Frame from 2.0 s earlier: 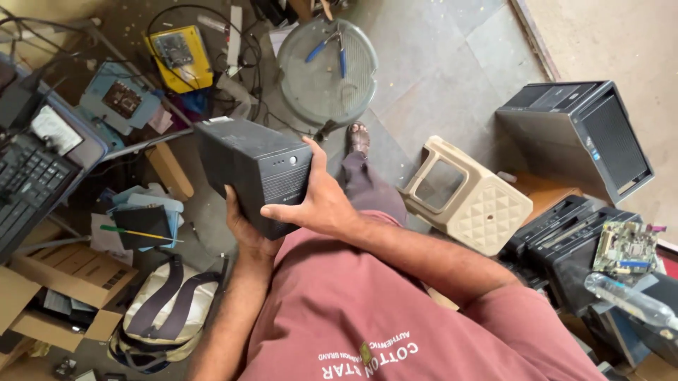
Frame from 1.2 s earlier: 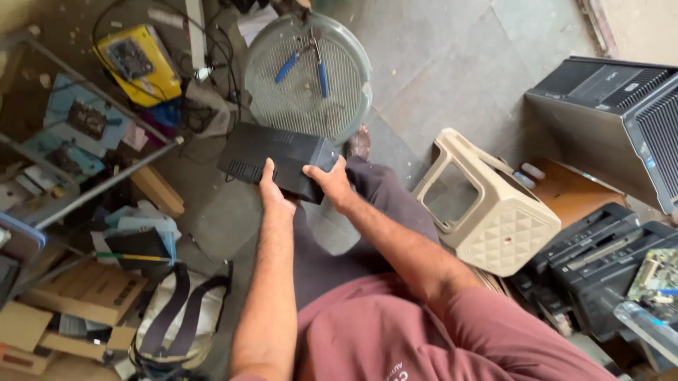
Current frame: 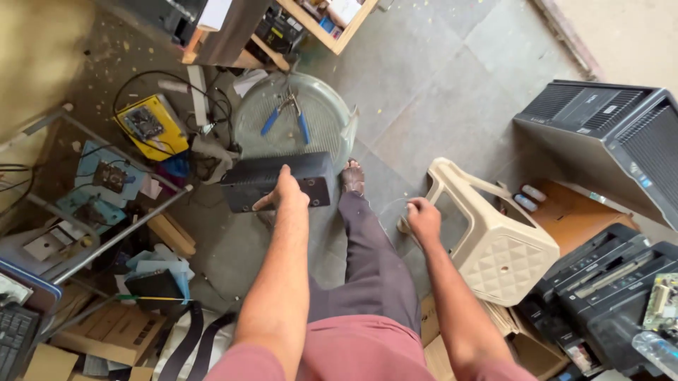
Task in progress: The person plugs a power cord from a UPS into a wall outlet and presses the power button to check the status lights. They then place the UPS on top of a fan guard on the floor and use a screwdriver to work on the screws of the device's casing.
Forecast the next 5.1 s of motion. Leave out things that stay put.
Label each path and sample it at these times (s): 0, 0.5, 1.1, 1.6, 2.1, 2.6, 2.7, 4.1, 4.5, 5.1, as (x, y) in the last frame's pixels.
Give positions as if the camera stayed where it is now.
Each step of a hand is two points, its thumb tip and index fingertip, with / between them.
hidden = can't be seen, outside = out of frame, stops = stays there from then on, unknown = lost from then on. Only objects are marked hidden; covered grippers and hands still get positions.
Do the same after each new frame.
black UPS unit: (275, 182) (282, 174) (275, 158) stops
left hand: (286, 167)/(259, 213) (294, 160)/(263, 199) (248, 300)/(232, 294) (215, 285)/(199, 270) (178, 314)/(163, 307) (196, 347)/(182, 339) (195, 357)/(181, 347) (189, 295)/(190, 289) (194, 296)/(194, 295) (168, 332)/(170, 327)
right hand: (410, 204)/(411, 201) (387, 40)/(391, 37) (404, 209)/(422, 207) (381, 200)/(389, 187) (323, 287)/(329, 282) (301, 279)/(309, 262) (291, 276)/(295, 258) (311, 307)/(322, 295) (318, 304)/(328, 293) (280, 302)/(288, 284)

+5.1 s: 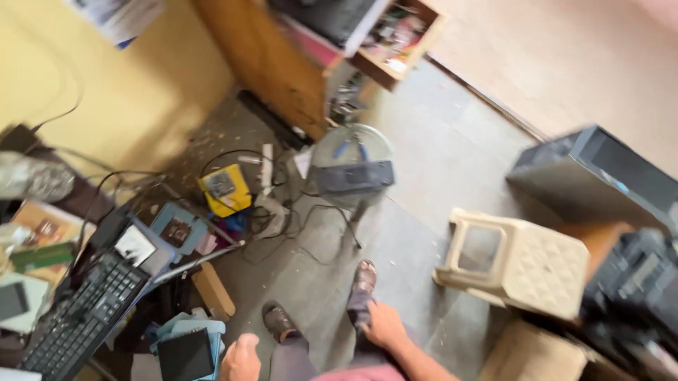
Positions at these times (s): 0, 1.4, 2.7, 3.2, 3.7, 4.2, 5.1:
green-handled screwdriver with yellow shaft: hidden (434, 188) (412, 158) (408, 165) (395, 162) (396, 166) (384, 164)
left hand: (252, 331)/(253, 328) (309, 245)/(299, 241) (292, 280)/(285, 284) (298, 283)/(292, 287) (297, 291)/(291, 297) (298, 292)/(295, 300) (298, 292)/(296, 299)
right hand: (361, 325)/(369, 305) (449, 200)/(452, 191) (411, 159)/(421, 158) (411, 166)/(411, 157) (406, 165)/(406, 164) (404, 168)/(404, 168) (397, 166)/(396, 167)

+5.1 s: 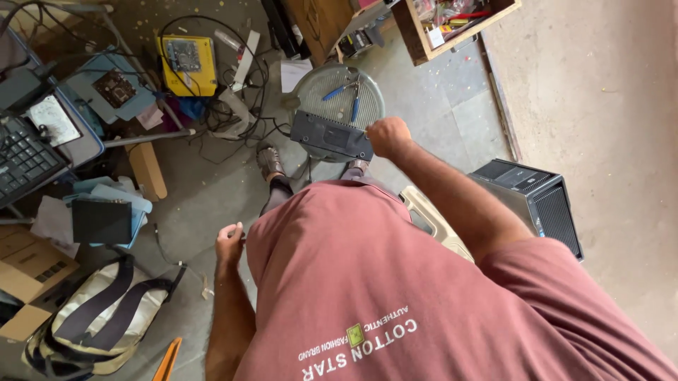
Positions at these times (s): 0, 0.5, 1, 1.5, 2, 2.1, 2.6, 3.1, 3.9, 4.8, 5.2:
green-handled screwdriver with yellow shaft: (369, 132) (377, 135) (376, 140) (375, 134) (382, 141) stops
left hand: (241, 221)/(238, 223) (236, 224)/(233, 226) (240, 222)/(235, 224) (242, 221)/(237, 224) (243, 197)/(235, 195) (245, 192)/(236, 191) (242, 206)/(235, 206) (244, 224)/(241, 226) (241, 209)/(236, 211) (241, 202)/(232, 202) (243, 203)/(233, 202)

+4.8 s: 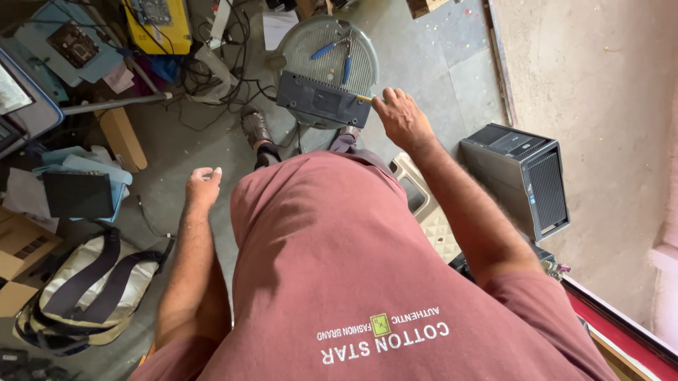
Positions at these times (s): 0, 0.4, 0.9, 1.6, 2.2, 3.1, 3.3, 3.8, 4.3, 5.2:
left hand: (219, 170)/(210, 170) (222, 171)/(211, 170) (221, 178)/(210, 177) (221, 175)/(211, 175) (223, 176)/(212, 176) (224, 175)/(214, 175) (226, 174)/(216, 174) (226, 177)/(217, 177) (227, 165)/(217, 164) (228, 159)/(216, 156)
right hand: (382, 110)/(378, 98) (379, 106)/(382, 101) (369, 103)/(388, 106) (373, 108)/(383, 111) (376, 105)/(380, 107) (367, 108)/(382, 103) (376, 112)/(377, 108) (380, 113)/(380, 108) (373, 109)/(378, 104) (376, 109)/(386, 114)

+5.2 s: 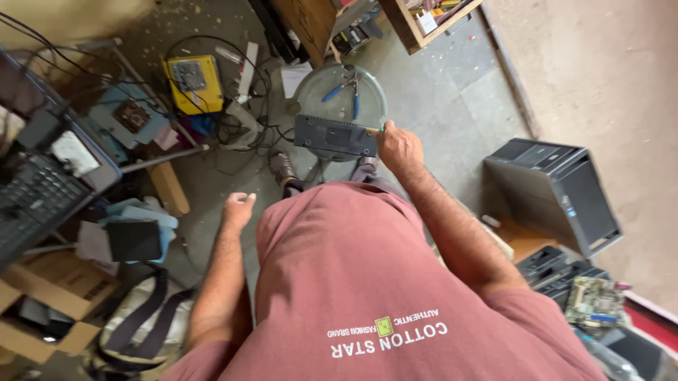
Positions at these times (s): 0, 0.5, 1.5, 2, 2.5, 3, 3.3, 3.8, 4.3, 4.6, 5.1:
blue-handled pliers: (345, 93) (345, 93) (345, 93) (345, 93) (345, 93) (345, 93) (345, 93) (344, 87) (436, 25) outside outside
left hand: (255, 193)/(246, 192) (259, 191)/(249, 189) (256, 196)/(246, 195) (256, 198)/(247, 197) (272, 190)/(261, 186) (339, 145)/(308, 110) (342, 139)/(307, 106) (344, 139)/(309, 107) (343, 139)/(306, 106) stops
right hand: (379, 132)/(390, 135) (379, 136)/(388, 134) (385, 133)/(384, 128) (381, 134)/(378, 129) (375, 137)/(372, 122) (371, 136)/(372, 122) (371, 98)/(380, 94) (352, 102)/(362, 87) (450, 54)/(451, 36) outside (400, 100)/(408, 90)

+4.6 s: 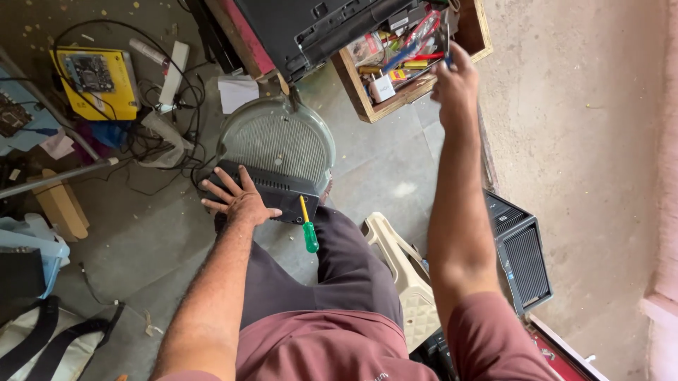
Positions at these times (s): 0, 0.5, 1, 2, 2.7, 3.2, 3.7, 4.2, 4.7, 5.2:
green-handled screwdriver with yellow shaft: (308, 224) (308, 224) (314, 225) (315, 224) (315, 227) (317, 233) (315, 250) (311, 237) (312, 224) (316, 200)
left hand: (281, 213)/(238, 166) (274, 213)/(239, 167) (154, 261)/(124, 243) (158, 288)/(145, 279) (150, 291)/(137, 284) (154, 299)/(141, 293) (152, 301)/(139, 294) (150, 299)/(137, 293) (155, 300)/(143, 295) (162, 309)/(150, 306)
right hand: (442, 63)/(448, 43) (348, 211)/(361, 193) (311, 238)/(331, 233) (310, 250)/(317, 235) (315, 255)/(305, 244) (309, 255)/(315, 250) (310, 278)/(315, 272) (306, 262)/(309, 255) (303, 250)/(315, 247) (317, 223)/(320, 217)

